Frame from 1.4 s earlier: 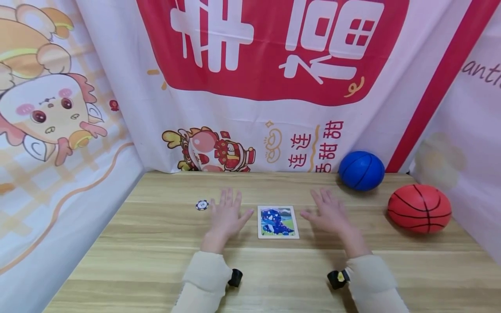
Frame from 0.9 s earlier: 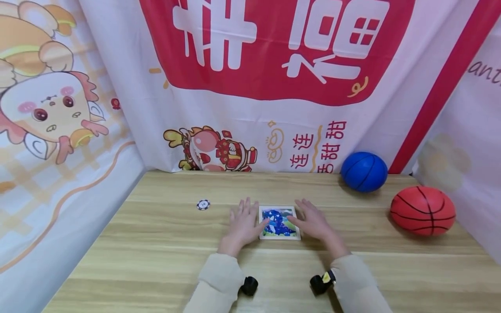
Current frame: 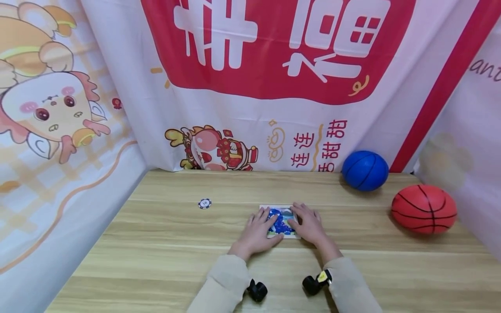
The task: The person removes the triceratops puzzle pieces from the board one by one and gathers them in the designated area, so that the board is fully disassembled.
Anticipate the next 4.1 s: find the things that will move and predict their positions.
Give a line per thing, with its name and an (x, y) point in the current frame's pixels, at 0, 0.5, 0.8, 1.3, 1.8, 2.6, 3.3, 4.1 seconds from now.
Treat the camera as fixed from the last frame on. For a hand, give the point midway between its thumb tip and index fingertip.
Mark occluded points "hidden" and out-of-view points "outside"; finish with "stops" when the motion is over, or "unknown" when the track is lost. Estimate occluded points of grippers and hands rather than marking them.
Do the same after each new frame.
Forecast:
light blue sky puzzle piece: (288, 212) (288, 212) (288, 212) (288, 212) (287, 213) (287, 212) (288, 211) (320, 206)
right hand: (286, 213) (286, 212) (286, 212) (286, 212) (286, 212) (287, 209) (287, 210) (318, 204)

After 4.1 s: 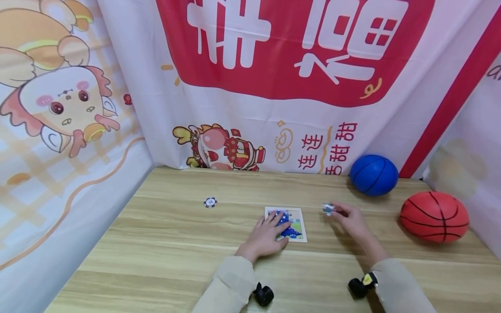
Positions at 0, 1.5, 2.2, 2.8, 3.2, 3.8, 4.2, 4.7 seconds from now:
light blue sky puzzle piece: (328, 209) (360, 215) stops
right hand: (326, 207) (358, 214) (353, 208) (309, 203) (291, 210) (286, 217) stops

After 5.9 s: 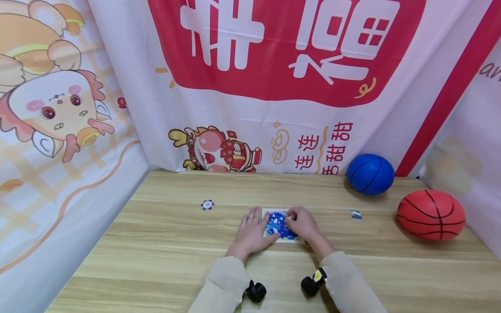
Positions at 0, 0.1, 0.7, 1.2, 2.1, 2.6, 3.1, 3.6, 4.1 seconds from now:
dark blue and white puzzle piece: (281, 217) (281, 217) (281, 215) (281, 215) (282, 214) (304, 204) (338, 203) (340, 211) (338, 213)
right hand: (282, 217) (282, 217) (282, 217) (282, 214) (280, 212) (303, 203) (333, 205) (341, 211) (339, 212)

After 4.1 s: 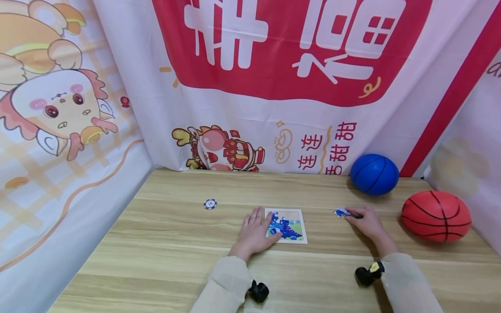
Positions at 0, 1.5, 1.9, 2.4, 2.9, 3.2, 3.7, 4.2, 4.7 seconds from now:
blue and lilac corner puzzle piece: (275, 216) (275, 216) (275, 216) (275, 216) (275, 216) (273, 216) (272, 215) (273, 215) (284, 210)
right hand: (342, 212) (312, 201) (284, 209) (273, 217) (273, 218) (273, 218) (273, 216) (272, 213) (283, 207)

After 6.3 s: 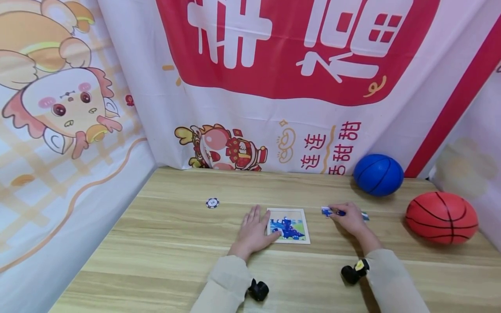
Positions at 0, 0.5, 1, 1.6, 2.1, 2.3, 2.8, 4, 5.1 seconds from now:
green and light blue puzzle piece: (297, 226) (297, 226) (297, 226) (297, 226) (297, 226) (298, 225) (299, 225) (354, 220) (369, 231)
right hand: (325, 209) (324, 210) (318, 207) (296, 224) (295, 225) (296, 224) (297, 223) (353, 219) (367, 229)

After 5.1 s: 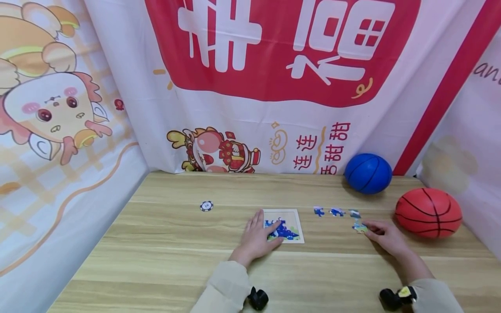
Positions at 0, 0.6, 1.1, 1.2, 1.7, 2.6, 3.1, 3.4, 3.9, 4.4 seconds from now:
dark blue dinosaur body puzzle piece: (283, 225) (283, 225) (283, 225) (283, 225) (283, 225) (280, 225) (280, 224) (281, 223) (282, 222) (312, 218)
right hand: (358, 227) (361, 221) (336, 212) (326, 212) (290, 217) (279, 224) (280, 223) (281, 223) (282, 221) (310, 216)

